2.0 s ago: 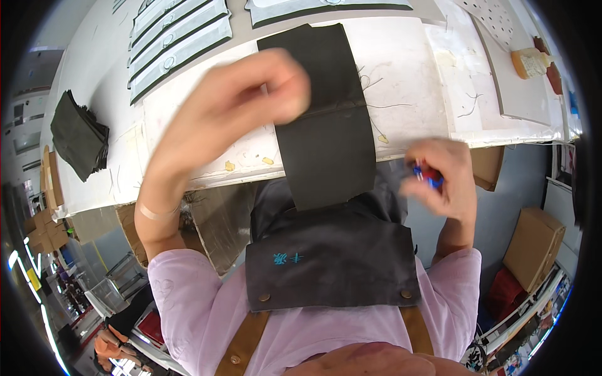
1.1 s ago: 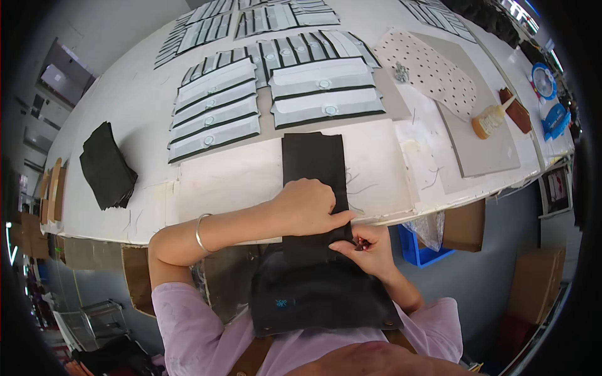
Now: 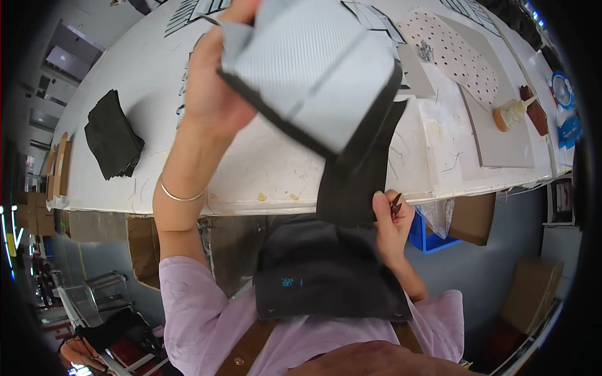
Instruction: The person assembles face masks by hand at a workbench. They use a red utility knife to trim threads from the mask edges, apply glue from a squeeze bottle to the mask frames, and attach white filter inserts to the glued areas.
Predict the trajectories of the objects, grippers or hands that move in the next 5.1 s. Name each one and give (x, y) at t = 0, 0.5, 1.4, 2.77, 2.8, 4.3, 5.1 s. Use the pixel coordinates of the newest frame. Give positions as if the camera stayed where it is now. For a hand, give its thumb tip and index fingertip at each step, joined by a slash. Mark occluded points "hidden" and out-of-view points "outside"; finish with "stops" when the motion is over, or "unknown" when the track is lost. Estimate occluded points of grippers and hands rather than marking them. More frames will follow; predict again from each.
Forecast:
black panel with white lining and round snap: (310, 77) (334, 175) stops
black panel with white lining and round snap: (361, 169) (362, 155) stops
red thread snips with black cord: (395, 205) (443, 206) (336, 222) (337, 222) (337, 222) (364, 208) (330, 150)
left hand: (231, 10)/outside (284, 181)/(283, 178) (283, 156)/(281, 151) (310, 168)/(305, 163) (310, 167)/(305, 163) (298, 164)/(295, 157) (302, 154)/(301, 150)
right hand: (373, 194)/(382, 217) (422, 192)/(421, 205) (334, 210)/(351, 209) (333, 210)/(353, 210) (333, 210)/(353, 210) (354, 201)/(367, 193) (318, 161)/(351, 151)

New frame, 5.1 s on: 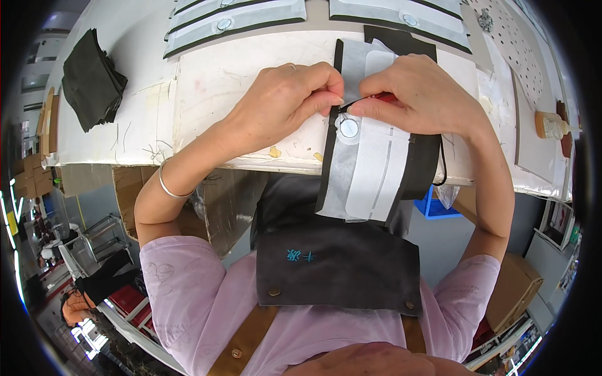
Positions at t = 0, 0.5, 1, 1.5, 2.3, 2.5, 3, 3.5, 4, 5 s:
black panel with white lining and round snap: (368, 131) (368, 131) (364, 135) (315, 121) stops
black panel with white lining and round snap: (419, 122) (419, 122) (419, 122) (419, 122) (419, 122) (419, 122) (403, 122) (408, 123) (407, 122) (435, 136)
red thread snips with black cord: (372, 100) (449, 110) (423, 189) (414, 195) (453, 148) (447, 133) (447, 130) (451, 128) (446, 129) (402, 229)
left hand: (333, 98)/(331, 92) (138, 151)/(132, 143) (362, 189)/(396, 119) (290, 167)/(297, 90) (434, 113)/(428, 109) (434, 111)/(427, 109) (437, 109)/(428, 108) (440, 108)/(431, 109) (442, 105)/(432, 106) (111, 198)/(107, 196)
right hand: (354, 111)/(395, 107) (430, 119)/(449, 113) (417, 174)/(438, 184) (408, 180)/(434, 190) (442, 153)/(460, 157) (438, 137)/(456, 143) (436, 132)/(452, 138) (440, 130)/(455, 136) (438, 129)/(453, 140) (412, 211)/(410, 189)

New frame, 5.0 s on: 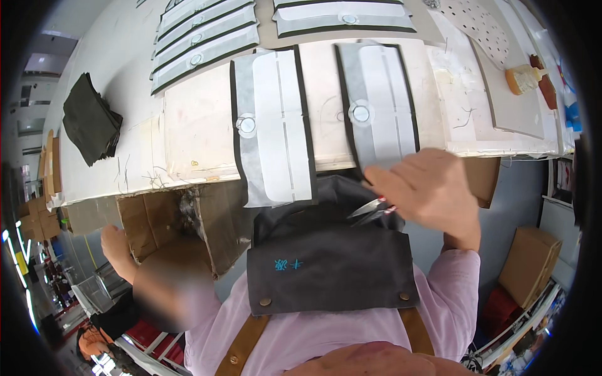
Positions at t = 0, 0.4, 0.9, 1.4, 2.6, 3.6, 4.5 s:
black panel with white lining and round snap: (380, 111) (366, 112) stops
red thread snips with black cord: (378, 209) (384, 155) (370, 156) stops
left hand: (118, 226)/(114, 224) (274, 109)/(283, 93) (341, 112)/(337, 105) (336, 109)/(339, 103) (338, 104)/(332, 99) (327, 105)/(318, 99) (332, 108)/(328, 97)
right hand: (386, 191)/(376, 169) (380, 149)/(366, 118) (360, 146)/(358, 113) (366, 149)/(352, 117) (364, 150)/(354, 119) (357, 147)/(357, 119) (361, 152)/(356, 118)

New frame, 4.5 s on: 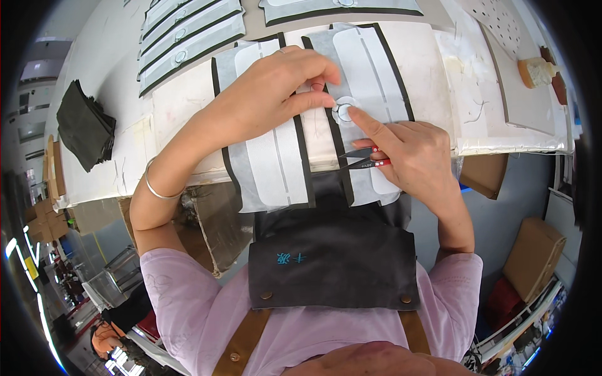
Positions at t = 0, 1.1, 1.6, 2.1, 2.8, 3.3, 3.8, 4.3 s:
black panel with white lining and round snap: (262, 130) (262, 130) (262, 130) (262, 130) (262, 130) (229, 130) (210, 121) (205, 108)
black panel with white lining and round snap: (363, 107) (363, 107) (363, 107) (363, 107) (363, 107) (394, 133) (371, 64) (367, 53)
red thread snips with black cord: (371, 158) (368, 85) (372, 81) (427, 55) (476, 55) stops
left hand: (328, 102)/(324, 90) (333, 88)/(327, 86) (337, 87)/(330, 84) (260, 97)/(255, 94) (155, 153)/(149, 144) (248, 141)/(210, 101) (226, 100)/(208, 67) (218, 85)/(210, 50)
right hand: (362, 148)/(356, 113) (353, 97)/(387, 89) (357, 95)/(387, 85) (411, 60)/(423, 62) (422, 178)/(441, 174) (467, 132)/(457, 112) (430, 36)/(419, 29) (419, 24)/(417, 8)

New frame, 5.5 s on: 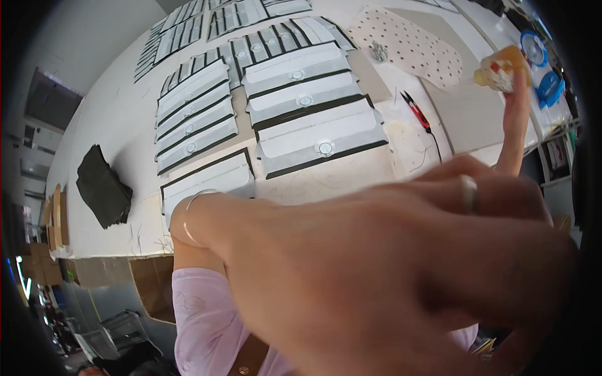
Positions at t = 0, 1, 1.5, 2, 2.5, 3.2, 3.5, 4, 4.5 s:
amber glue squeeze bottle: (501, 70) (339, 9) (357, 2) (367, 5) (354, 12) (311, 16) (309, 16) (323, 15) (323, 19)
left hand: (478, 341)/(499, 343) (273, 132)/(270, 102) (283, 134)/(276, 105) (284, 135)/(279, 108) (289, 131)/(282, 107) (289, 133)/(282, 108) (287, 134)/(281, 107) stops
right hand: (513, 70)/(504, 55) (329, 14)/(343, 1) outside (367, 4)/outside (358, 10)/(364, 4) (311, 23)/(320, 13) (306, 29)/(317, 16) (326, 20)/(332, 9) (326, 28)/(330, 14)

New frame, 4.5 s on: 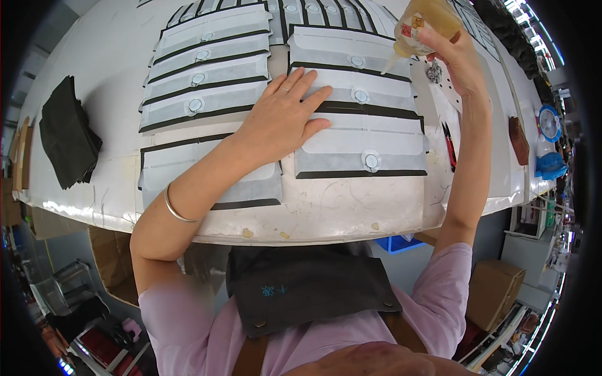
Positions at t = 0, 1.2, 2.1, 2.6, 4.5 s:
amber glue squeeze bottle: (426, 26) (458, 42) (431, 35) (414, 37) (527, 75)
left hand: (324, 123)/(328, 89) (326, 122)/(329, 89) (335, 104)/(339, 63) (334, 104)/(335, 68) (330, 103)/(336, 69)
right hand: (422, 35)/(421, 20) (458, 46)/(454, 31) (425, 28)/(422, 22) (398, 34)/(405, 21) (547, 93)/(541, 72)

